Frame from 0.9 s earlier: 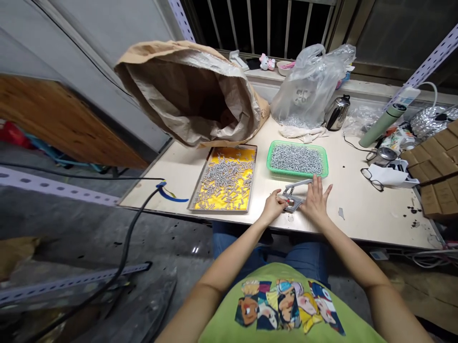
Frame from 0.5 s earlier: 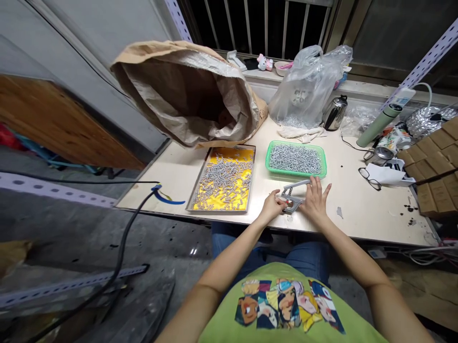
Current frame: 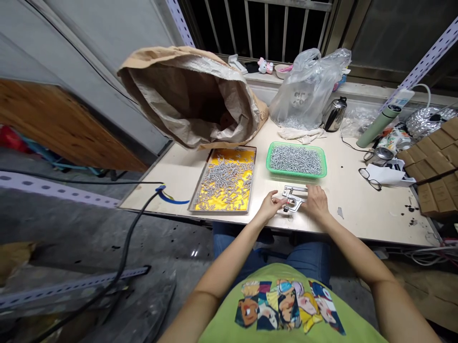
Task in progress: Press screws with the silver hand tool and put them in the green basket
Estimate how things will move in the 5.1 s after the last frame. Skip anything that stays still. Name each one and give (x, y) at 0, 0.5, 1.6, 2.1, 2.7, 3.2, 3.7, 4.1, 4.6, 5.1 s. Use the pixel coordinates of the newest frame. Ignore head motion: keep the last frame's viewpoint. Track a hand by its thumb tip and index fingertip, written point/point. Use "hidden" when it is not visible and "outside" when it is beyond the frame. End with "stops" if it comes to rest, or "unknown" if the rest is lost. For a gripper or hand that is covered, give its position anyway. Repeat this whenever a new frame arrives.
silver hand press tool: (294, 198) (295, 197) (307, 198) (305, 198) (305, 197) (305, 197) (305, 197) (305, 197) (298, 199) (297, 198)
small silver screw: hidden hidden hidden hidden hidden hidden hidden hidden (276, 198) (290, 202)
left hand: (289, 198)/(281, 192) (297, 203)/(291, 208) (305, 156)/(301, 153) (239, 168)/(243, 168) (239, 175)/(241, 174) (244, 162)/(243, 161) (248, 155)/(246, 155) (243, 196)/(245, 198) (276, 198)/(276, 198) (294, 204)/(290, 205)
right hand: (299, 197)/(305, 191) (298, 195)/(304, 192) (306, 197)/(321, 190) (304, 198)/(318, 191) (303, 198)/(317, 191) (303, 198)/(317, 192) (304, 198)/(317, 191) (301, 200)/(317, 191) (299, 199)/(312, 186) (299, 198)/(310, 183)

